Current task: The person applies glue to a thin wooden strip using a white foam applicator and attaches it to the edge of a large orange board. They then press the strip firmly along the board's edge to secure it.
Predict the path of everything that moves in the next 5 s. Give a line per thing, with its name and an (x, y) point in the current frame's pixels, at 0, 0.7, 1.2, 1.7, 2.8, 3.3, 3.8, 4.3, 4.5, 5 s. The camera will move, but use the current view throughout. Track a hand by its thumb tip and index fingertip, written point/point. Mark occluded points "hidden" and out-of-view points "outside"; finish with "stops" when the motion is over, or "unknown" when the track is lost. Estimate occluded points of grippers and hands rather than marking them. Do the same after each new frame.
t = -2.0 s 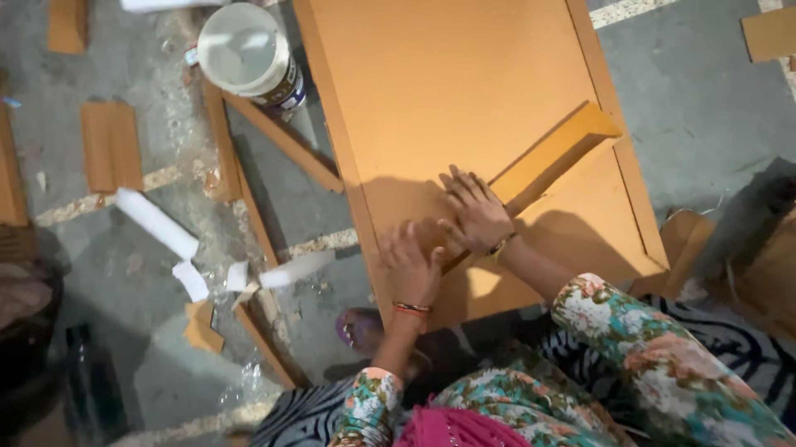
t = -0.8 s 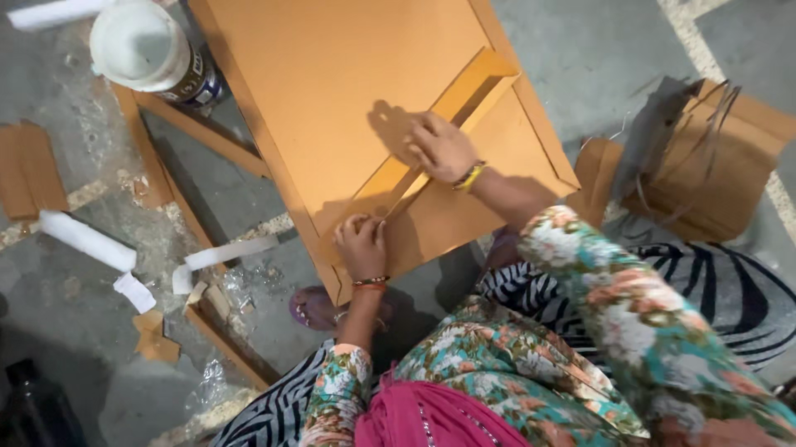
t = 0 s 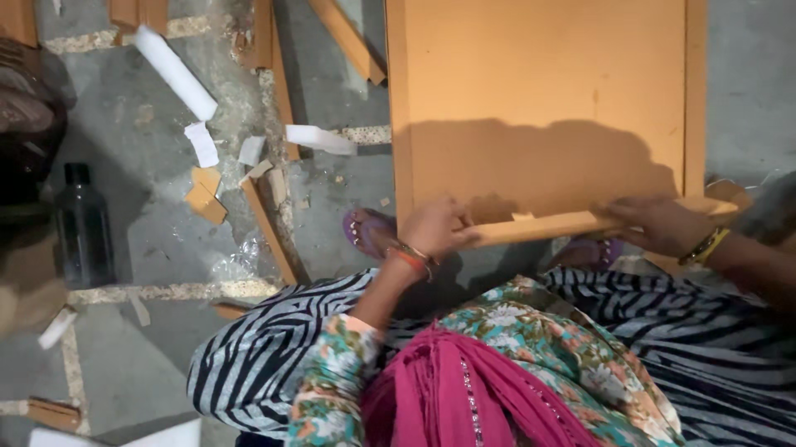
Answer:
folded orange edge strip: (566, 225) (548, 217) (543, 234) (544, 232) (541, 228) (524, 226) (528, 232) (542, 226) (539, 224) (532, 224)
left hand: (478, 235)/(465, 222) (470, 242)/(461, 204) (466, 253)/(466, 216) (463, 252)/(459, 214) (466, 246)/(464, 209) (450, 244)/(446, 215) (466, 251)/(470, 216) (485, 248)/(491, 194) (485, 254)/(490, 201) (476, 249)/(504, 216)
right hand: (613, 233)/(594, 204) (590, 230)/(575, 206) (743, 153)/(749, 116) (677, 237)/(682, 190) (631, 210)/(626, 172) (587, 230)/(585, 205) (596, 223)/(590, 202) (576, 189)/(586, 151) (578, 189)/(579, 154) (570, 188)/(570, 158)

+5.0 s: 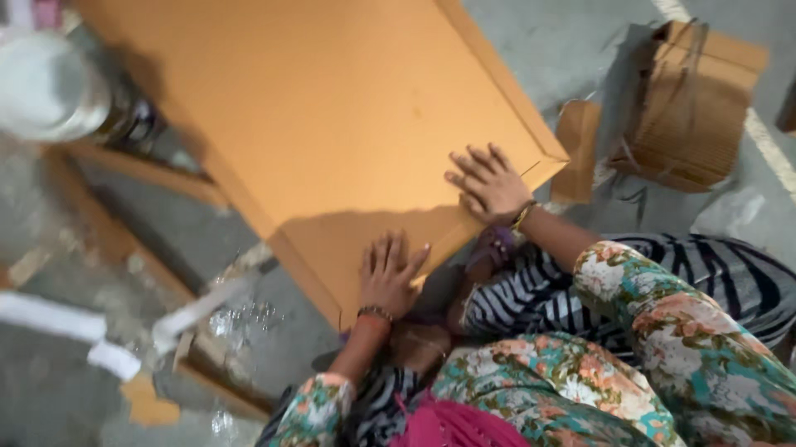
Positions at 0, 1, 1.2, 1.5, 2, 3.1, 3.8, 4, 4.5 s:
folded orange edge strip: (450, 242) (441, 251) (432, 252) (433, 245) (480, 227) (467, 251) (474, 243) (467, 245) (478, 235)
left hand: (418, 287)/(424, 248) (415, 282)/(383, 239) (408, 277)/(379, 244) (398, 292)/(373, 252) (411, 283)/(374, 242) (456, 270)/(422, 225) (458, 252)/(429, 214) (455, 268)/(427, 222) (421, 295)/(393, 248)
right hand: (463, 197)/(448, 173) (394, 259)/(383, 225) (387, 258)/(376, 226) (419, 260)/(391, 228) (528, 217)/(498, 166) (467, 272)/(436, 221) (466, 264)/(438, 214) (467, 267)/(438, 220) (531, 215)/(498, 180)

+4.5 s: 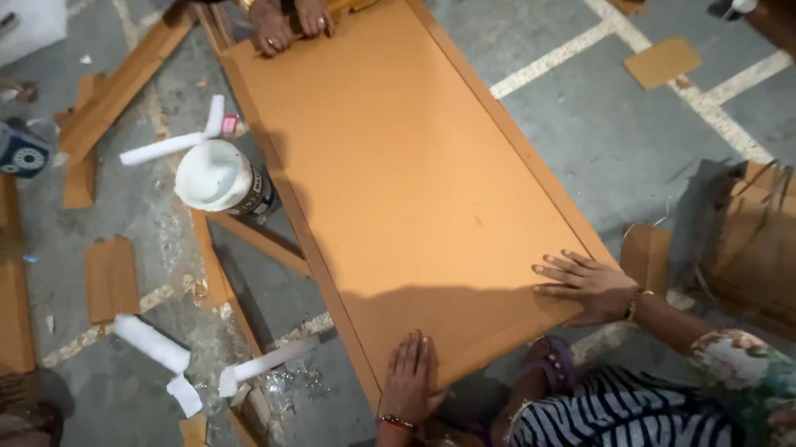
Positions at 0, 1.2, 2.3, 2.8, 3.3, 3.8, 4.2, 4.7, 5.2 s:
folded orange edge strip: (510, 338) (479, 346) (500, 337) (498, 321) (485, 330) (476, 351) (474, 344) (473, 331) (475, 332)
left hand: (447, 389)/(424, 336) (464, 366)/(434, 316) (418, 387)/(405, 336) (425, 371)/(417, 332) (433, 369)/(421, 323) (462, 353)/(436, 315) (458, 359)/(442, 317) (377, 389)/(363, 346) (391, 390)/(368, 345)
right hand: (568, 326)/(534, 286) (477, 357)/(441, 319) (560, 326)/(525, 278) (547, 293)/(521, 264) (482, 304)/(477, 261) (445, 334)/(431, 305) (447, 333)/(432, 303) (549, 316)/(512, 270) (544, 318)/(506, 269)

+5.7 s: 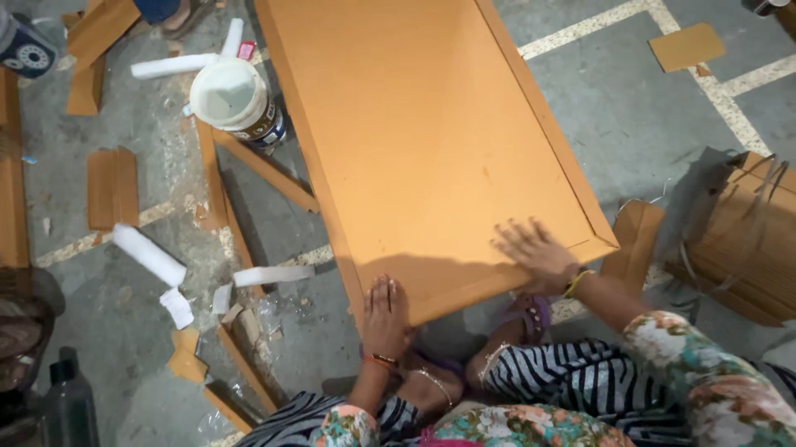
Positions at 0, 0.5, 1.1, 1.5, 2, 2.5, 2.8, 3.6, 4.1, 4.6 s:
folded orange edge strip: (488, 286) (484, 265) (484, 273) (489, 283) (486, 280) (487, 268) (494, 267) (487, 267) (484, 266) (477, 265)
left hand: (424, 324)/(392, 277) (447, 297)/(417, 242) (456, 302)/(434, 250) (461, 293)/(427, 250) (458, 292)/(427, 251) (391, 314)/(378, 251) (393, 322)/(379, 255) (400, 301)/(387, 248) (438, 268)/(430, 241) (434, 275)/(425, 245)
right hand: (517, 297)/(493, 237) (469, 281)/(450, 230) (461, 299)/(440, 248) (443, 301)/(428, 270) (444, 299)/(435, 281) (552, 273)/(510, 216) (566, 261)/(518, 211) (521, 277)/(495, 216) (442, 280)/(433, 236) (444, 274)/(428, 240)

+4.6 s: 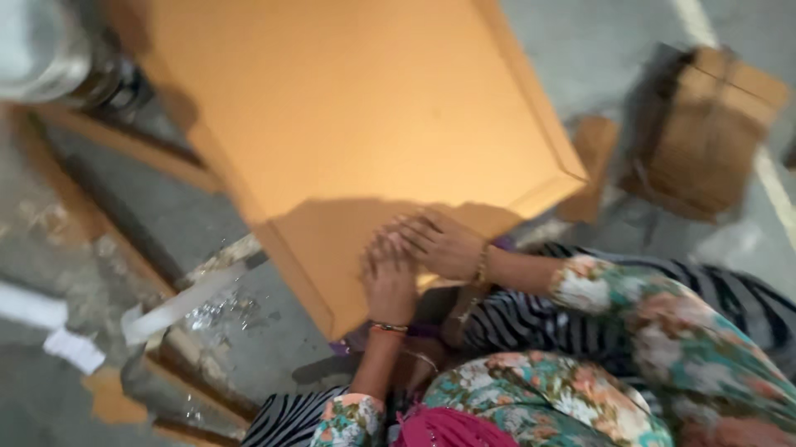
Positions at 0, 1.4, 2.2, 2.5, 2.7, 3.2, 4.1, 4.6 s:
folded orange edge strip: (455, 251) (476, 235) (474, 227) (474, 233) (474, 242) (467, 237) (468, 223) (472, 241)
left hand: (409, 267)/(394, 237) (362, 280)/(354, 249) (464, 239)/(436, 193) (451, 232)/(436, 200) (458, 236)/(437, 202) (409, 288)/(395, 237) (408, 279)/(393, 234) (446, 236)/(432, 206)
right hand: (421, 267)/(398, 234) (581, 192)/(526, 157) (461, 231)/(445, 191) (464, 234)/(445, 196) (460, 246)/(444, 202) (534, 217)/(505, 174) (520, 210)/(500, 155) (462, 238)/(441, 209)

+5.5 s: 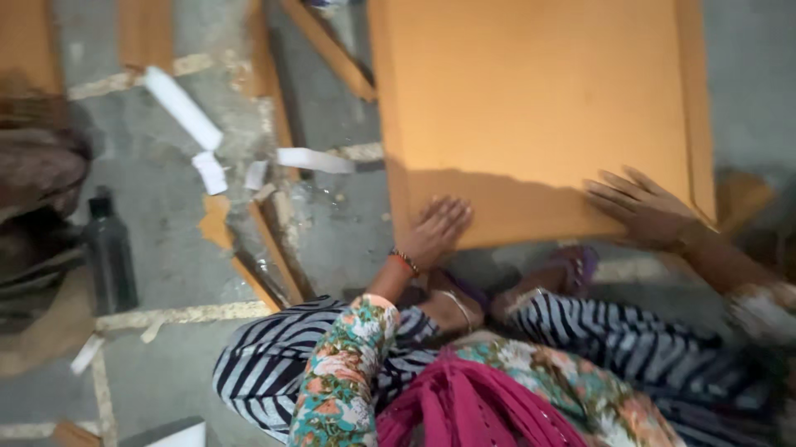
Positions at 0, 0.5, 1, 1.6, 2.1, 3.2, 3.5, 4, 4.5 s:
folded orange edge strip: (555, 228) (548, 230) (543, 231) (538, 238) (534, 231) (561, 229) (556, 230) (551, 224) (562, 229)
left hand: (459, 240)/(473, 208) (445, 229)/(457, 207) (445, 246)/(454, 212) (485, 242)/(482, 197) (490, 239)/(480, 191) (491, 249)/(481, 207) (486, 239)/(481, 203) (517, 252)/(508, 183) (527, 231)/(521, 188)
right hand: (604, 242)/(582, 191) (595, 243)/(585, 193) (583, 246)/(576, 188) (513, 239)/(488, 200) (508, 233)/(488, 197) (622, 219)/(620, 170) (628, 195)/(624, 163) (526, 188)/(541, 152) (525, 192)/(532, 163)

